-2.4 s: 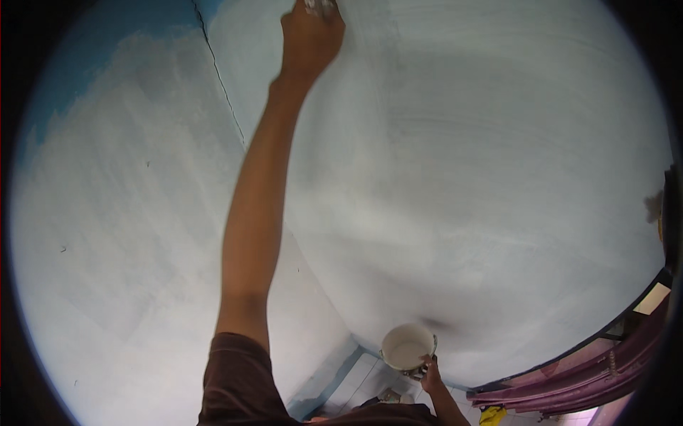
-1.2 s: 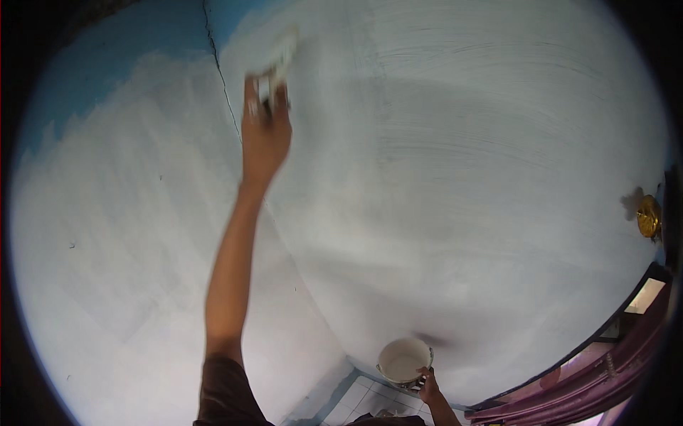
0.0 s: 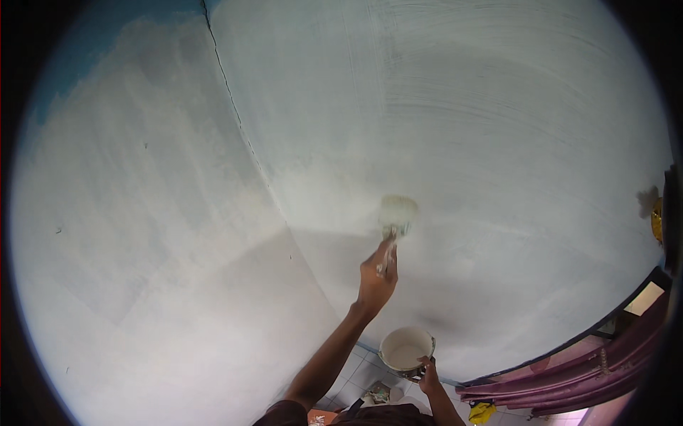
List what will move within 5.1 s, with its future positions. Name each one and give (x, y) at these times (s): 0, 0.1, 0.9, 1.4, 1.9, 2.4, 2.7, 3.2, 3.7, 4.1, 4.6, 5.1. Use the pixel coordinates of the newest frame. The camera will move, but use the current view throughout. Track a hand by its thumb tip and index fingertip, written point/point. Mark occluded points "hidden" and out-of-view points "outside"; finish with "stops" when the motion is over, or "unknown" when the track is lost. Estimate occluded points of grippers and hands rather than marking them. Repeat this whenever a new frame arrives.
wide paintbrush: (396, 224) (391, 234) outside (381, 248) (246, 5) outside (332, 134) (328, 223) (336, 159) (345, 90) (373, 342) (396, 359)
small white paint bucket: (407, 351) (406, 352) (405, 349) (405, 355) (400, 353) (401, 352) (402, 356) (401, 356) (398, 356) (400, 353) (401, 349) (389, 362)
left hand: (390, 248)/(389, 230) (384, 256)/(384, 242) (338, 14)/outside (372, 268)/(374, 255) (268, 20)/(258, 14) outside (336, 162)/(328, 148) (339, 248)/(332, 241) outside (340, 123)/(333, 107) (368, 355)/(369, 346) (393, 365)/(392, 352)

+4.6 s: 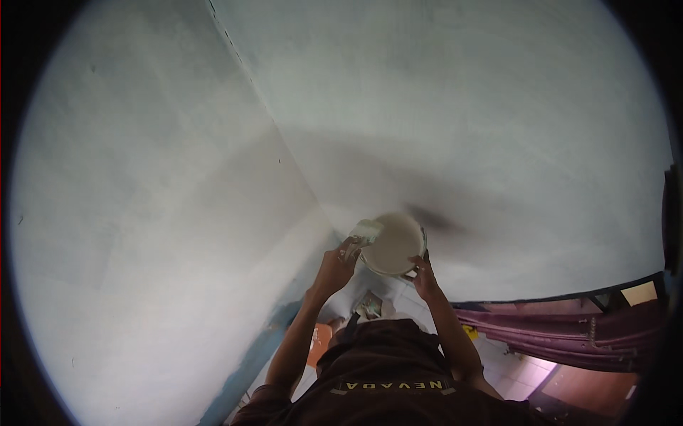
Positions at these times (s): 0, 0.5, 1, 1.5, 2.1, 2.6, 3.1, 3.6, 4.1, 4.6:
wide paintbrush: (362, 235) (386, 256) (383, 259) (384, 270) (390, 260) (427, 235) (425, 239) (410, 240) (394, 248) (392, 251)
small white paint bucket: (393, 244) (378, 259) (382, 257) (383, 271) (394, 266) (402, 252) (416, 251) (409, 250) (402, 256) (398, 264)
left hand: (355, 251)/(357, 240) (383, 263)/(382, 248) (349, 252)/(348, 239) (355, 274)/(355, 263) (374, 271)/(358, 259) (373, 255)/(374, 245) (385, 247)/(389, 241) (377, 251)/(381, 243) (374, 256)/(373, 243) (371, 262)/(370, 251)
right hand: (408, 258)/(414, 245) (402, 269)/(404, 249) (410, 269)/(407, 249) (413, 264)/(406, 249) (397, 271)/(399, 258) (446, 238)/(444, 242) (442, 242)/(442, 237) (425, 242)/(432, 242) (408, 260)/(417, 261) (403, 261)/(409, 266)

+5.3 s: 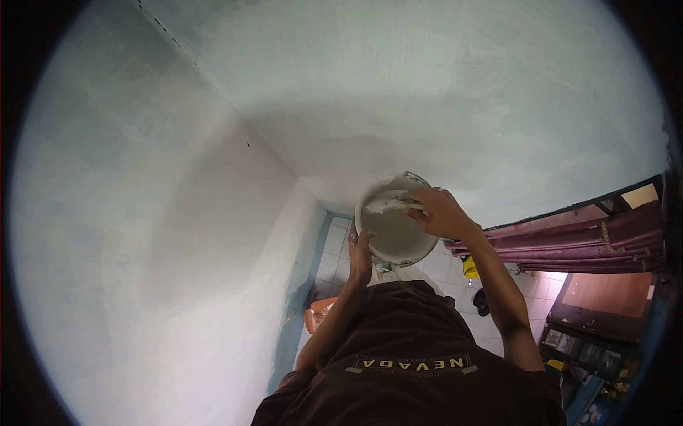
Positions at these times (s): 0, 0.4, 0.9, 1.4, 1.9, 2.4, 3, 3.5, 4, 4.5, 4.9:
wide paintbrush: (392, 204) (380, 196) (443, 73) outside hidden hidden outside hidden hidden hidden hidden
small white paint bucket: (396, 220) (386, 208) (377, 206) (386, 200) (394, 193) (385, 203) (391, 200) (386, 204) stops
left hand: (365, 227)/(364, 217) (353, 217)/(355, 205) (343, 216)/(353, 210) (353, 209)/(363, 204) (360, 200)/(370, 194) (352, 211)/(363, 207) (358, 208)/(371, 203) (354, 216)/(362, 209) (356, 210)/(365, 206) (353, 212)/(360, 204) (353, 212)/(366, 206)
right hand: (409, 212)/(406, 198) (404, 207)/(399, 194) (485, 64)/(481, 56) unknown

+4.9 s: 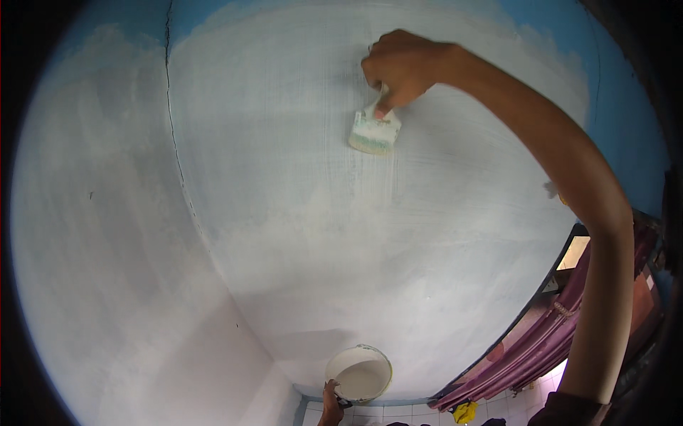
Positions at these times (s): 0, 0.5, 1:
wide paintbrush: (376, 126) (385, 54) (373, 36)
right hand: (387, 106)/(390, 78) (395, 41)/(401, 15) (399, 34)/(420, 19)

